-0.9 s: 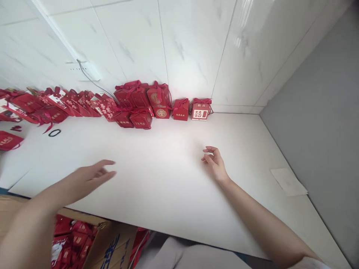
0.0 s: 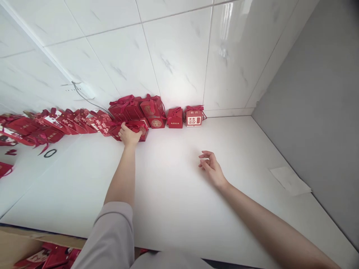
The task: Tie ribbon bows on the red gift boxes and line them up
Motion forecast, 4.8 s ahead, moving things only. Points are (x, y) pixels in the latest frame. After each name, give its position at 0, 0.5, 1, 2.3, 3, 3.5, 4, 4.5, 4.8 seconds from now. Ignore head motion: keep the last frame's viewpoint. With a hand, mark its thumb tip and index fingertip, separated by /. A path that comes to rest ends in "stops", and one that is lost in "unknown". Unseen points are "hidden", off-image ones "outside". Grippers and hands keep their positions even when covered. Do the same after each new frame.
red hexagonal gift box with ribbon bow and cord handle: (138, 132) (188, 178) (194, 182) (195, 178) (189, 179) (194, 184) (198, 187) stops
left hand: (142, 129)/(125, 122) (173, 177)/(189, 155) (184, 181)/(186, 178) (187, 169)/(189, 178) (190, 170)/(187, 171) (195, 183)/(194, 184) (195, 186)/(196, 186) (195, 186)/(195, 185) (190, 181)/(189, 180)
right hand: (201, 159)/(202, 153) (204, 157)/(205, 152) (207, 187)/(203, 181) (196, 197)/(192, 197) (213, 173)/(208, 170) (202, 183)/(206, 187) (202, 173)/(210, 184) (204, 171)/(208, 180) (209, 169)/(209, 181)

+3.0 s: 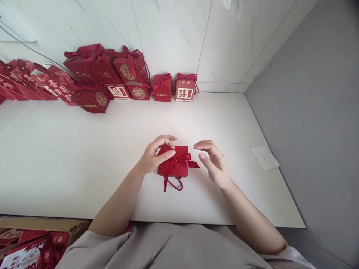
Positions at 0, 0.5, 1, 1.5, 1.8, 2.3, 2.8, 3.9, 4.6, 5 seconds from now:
red hexagonal gift box with ribbon bow and cord handle: (174, 161) (178, 167) (182, 170) (182, 170) (184, 168) (184, 167) (181, 166) (183, 167) (187, 166) (189, 167)
left hand: (175, 151)/(172, 153) (179, 165)/(178, 165) (180, 167)/(180, 167) (180, 167)/(180, 166) (174, 163)/(173, 162) (175, 156)/(168, 163) (167, 159)/(160, 166) (169, 169)/(160, 176) (169, 162)/(166, 162) (190, 165)/(188, 164)
right hand: (199, 155)/(195, 152) (187, 165)/(191, 168) (188, 155)/(195, 165) (190, 152)/(193, 162) (196, 151)/(194, 162) (196, 156)/(196, 168) (192, 161)/(192, 172) (194, 157)/(198, 169) (200, 152)/(199, 166) (196, 153)/(200, 164)

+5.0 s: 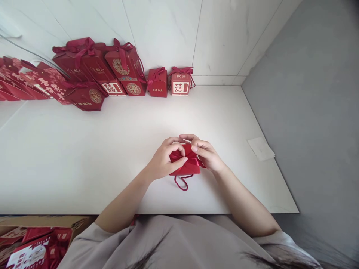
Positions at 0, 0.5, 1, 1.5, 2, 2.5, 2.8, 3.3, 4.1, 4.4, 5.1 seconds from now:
red hexagonal gift box with ribbon bow and cord handle: (185, 161) (184, 162) (185, 159) (181, 153) (178, 153) (177, 152) (173, 150) (177, 147) (179, 124) (177, 125) (180, 132)
left hand: (186, 159)/(185, 158) (184, 159)/(183, 159) (172, 159)/(170, 158) (174, 147)/(167, 153) (172, 139)/(168, 151) (170, 138)/(166, 150) (161, 168)/(165, 128) (171, 157)/(170, 130) (167, 124)/(174, 126) (165, 124)/(171, 121) (163, 123)/(175, 121)
right hand: (192, 146)/(196, 157) (190, 144)/(194, 153) (204, 143)/(202, 156) (196, 150)/(201, 160) (194, 152)/(199, 162) (197, 151)/(200, 161) (200, 153)/(199, 152) (185, 155)/(187, 128) (191, 128)/(185, 120) (190, 130)/(184, 122) (189, 136)/(178, 131)

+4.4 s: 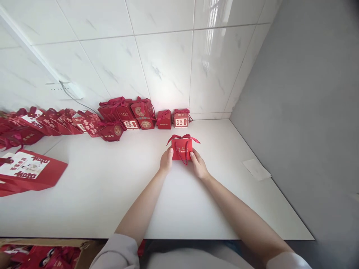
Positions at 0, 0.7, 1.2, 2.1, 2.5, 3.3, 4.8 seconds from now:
red hexagonal gift box with ribbon bow and cord handle: (182, 149) (184, 153) (190, 150) (180, 146) (173, 143) (183, 147) (174, 145)
left hand: (172, 147)/(177, 146) (170, 147)/(180, 146) (183, 158)/(179, 143) (169, 148)/(176, 145) (162, 146)/(176, 145) (171, 147)/(184, 151) (161, 145)/(173, 143)
right hand: (192, 152)/(187, 146) (191, 157)/(182, 153) (195, 151)/(194, 143) (195, 151)/(194, 142) (193, 152)/(188, 151) (192, 155)/(199, 142) (187, 163)/(191, 148)

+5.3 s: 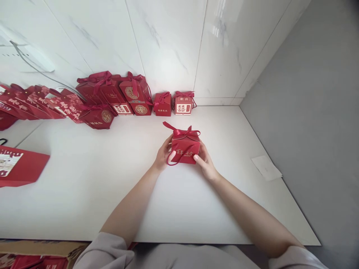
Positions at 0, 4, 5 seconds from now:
red triangular gift box with rope handle: hidden (99, 196) (141, 174)
small red gift box with gold lettering: hidden (50, 221) (115, 181)
left hand: (176, 151)/(177, 137) outside (101, 171)/(110, 159)
right hand: (195, 156)/(196, 138) (195, 152)/(193, 148) (147, 186)/(154, 149)

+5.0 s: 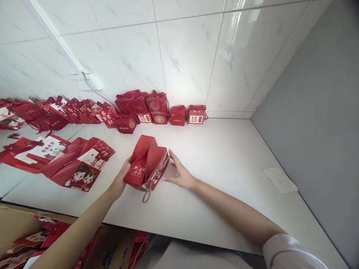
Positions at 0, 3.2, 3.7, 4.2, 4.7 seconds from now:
red triangular gift box with rope handle: (157, 170) (230, 125) (237, 114) (234, 110) (232, 113)
small red gift box with gold lettering: (137, 172) (222, 127) (227, 114) (221, 110) (214, 108)
plain red triangular gift box: (147, 152) (210, 126) (215, 115) (210, 110) (209, 111)
left hand: (130, 161)/(135, 154) (213, 141)/(203, 128) (209, 127)/(209, 122) (202, 122)/(203, 119) (217, 129)/(221, 120)
right hand: (163, 179)/(170, 149) (213, 143)/(236, 129) (221, 126)/(236, 119) (226, 118)/(235, 113) (231, 118)/(237, 112)

